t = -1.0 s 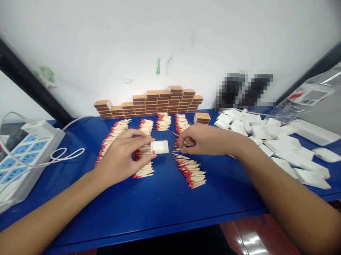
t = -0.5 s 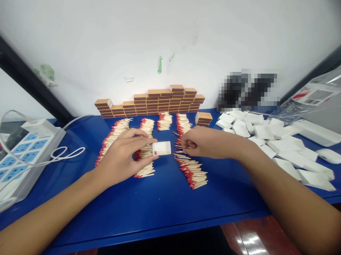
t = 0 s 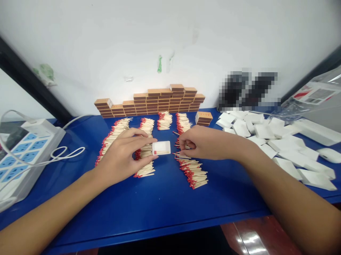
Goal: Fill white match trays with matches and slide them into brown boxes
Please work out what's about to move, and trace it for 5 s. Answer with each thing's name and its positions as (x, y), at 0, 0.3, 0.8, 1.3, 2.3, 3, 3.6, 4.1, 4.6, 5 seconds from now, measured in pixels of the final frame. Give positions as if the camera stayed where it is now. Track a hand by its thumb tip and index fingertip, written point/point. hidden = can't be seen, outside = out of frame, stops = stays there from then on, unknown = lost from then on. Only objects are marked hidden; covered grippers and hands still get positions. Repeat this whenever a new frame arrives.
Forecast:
small bunch of red-tipped matches: (178, 154) (179, 153) (181, 154) (180, 153) (182, 151) (178, 146) (168, 149) (164, 152) (163, 154) hidden
right hand: (184, 153)/(190, 154) (187, 154)/(189, 158) (194, 157)/(198, 159) (189, 153)/(191, 157) (190, 151)/(192, 154) (183, 150)/(185, 150) (176, 151)/(176, 151) (172, 152)/(171, 152) (166, 151)/(168, 150) (185, 148)/(185, 149)

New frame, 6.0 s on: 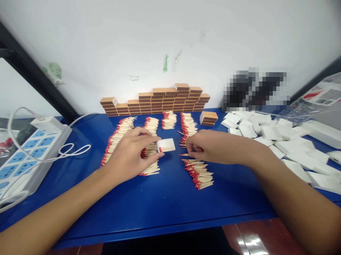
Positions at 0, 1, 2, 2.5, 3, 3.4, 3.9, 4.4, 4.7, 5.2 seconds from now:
white match tray: (166, 145) (169, 151) (167, 150) (167, 144) (167, 144) (167, 145) (167, 145) (167, 146) (168, 149) (168, 149)
small bunch of red-tipped matches: (186, 154) (171, 151) (168, 151) hidden hidden hidden hidden hidden hidden hidden
small bunch of red-tipped matches: hidden hidden hidden hidden (188, 147) (189, 146) (189, 146) (192, 147) (179, 142) hidden
left hand: (162, 152)/(162, 140) (166, 160)/(166, 145) (165, 157)/(165, 143) (163, 152)/(162, 138) (162, 152)/(162, 138) (163, 153)/(162, 138) (163, 153)/(162, 139) (163, 153)/(162, 140) (164, 156)/(164, 142) (164, 156)/(164, 142)
right hand: (194, 153)/(196, 158) (180, 152)/(180, 153) (172, 150)/(176, 152) (191, 139)/(194, 141) (197, 148)/(200, 151) (197, 150)/(202, 150) (202, 149)/(203, 150) (204, 150)/(208, 151) (185, 148)/(190, 148) (178, 142)/(181, 144)

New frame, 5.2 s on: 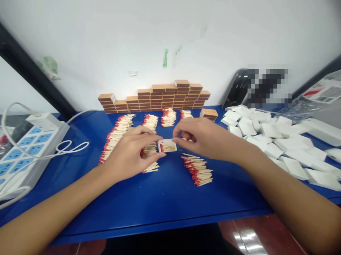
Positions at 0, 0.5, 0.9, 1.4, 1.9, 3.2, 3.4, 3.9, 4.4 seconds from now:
small bunch of red-tipped matches: hidden (188, 147) (188, 147) (188, 147) (187, 148) (182, 146) stops
right hand: (177, 140)/(180, 141) (201, 145)/(201, 146) (201, 147)/(204, 149) (200, 148)/(201, 150) (197, 151)/(199, 151) (187, 148)/(190, 150) (184, 146)/(188, 148) stops

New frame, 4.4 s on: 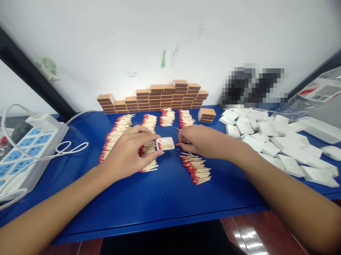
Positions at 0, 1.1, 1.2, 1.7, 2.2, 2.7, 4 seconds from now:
small bunch of red-tipped matches: (180, 145) (168, 146) (167, 147) hidden hidden hidden hidden
small bunch of red-tipped matches: hidden hidden hidden (188, 151) (185, 150) (183, 145) (168, 145)
right hand: (181, 145)/(185, 147) (172, 148)/(175, 148) (168, 149)/(171, 149) (189, 148)/(198, 150) (191, 150)/(194, 153) (189, 143)/(191, 147) (172, 144)/(172, 145)

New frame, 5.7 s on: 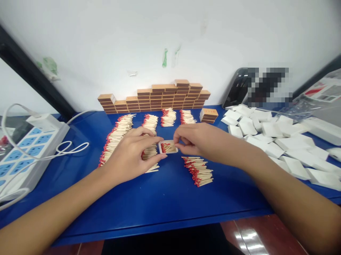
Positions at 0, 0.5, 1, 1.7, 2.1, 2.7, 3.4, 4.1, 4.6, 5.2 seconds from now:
small bunch of red-tipped matches: hidden hidden hidden (186, 144) (185, 145) (183, 143) (179, 138) (178, 139) (169, 143) (168, 145)
right hand: (178, 146)/(181, 148) (171, 148)/(174, 149) (191, 140)/(195, 142) (194, 146)/(196, 148) (194, 149)/(195, 151) (192, 147)/(192, 148) (187, 142)/(188, 142) (186, 143)/(188, 143) (182, 150)/(179, 149) (171, 144)/(174, 144)

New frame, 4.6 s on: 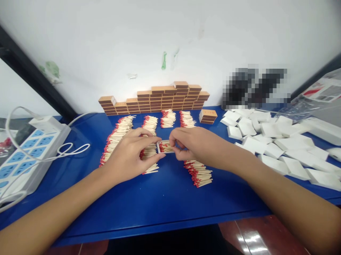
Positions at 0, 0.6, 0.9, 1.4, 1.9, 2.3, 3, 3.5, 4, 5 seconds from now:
right hand: (181, 151)/(178, 151) (170, 146)/(173, 146) (168, 145)/(173, 147) (189, 140)/(192, 140) (193, 145)/(193, 146) (191, 145)/(193, 148) (189, 146)/(190, 148) stops

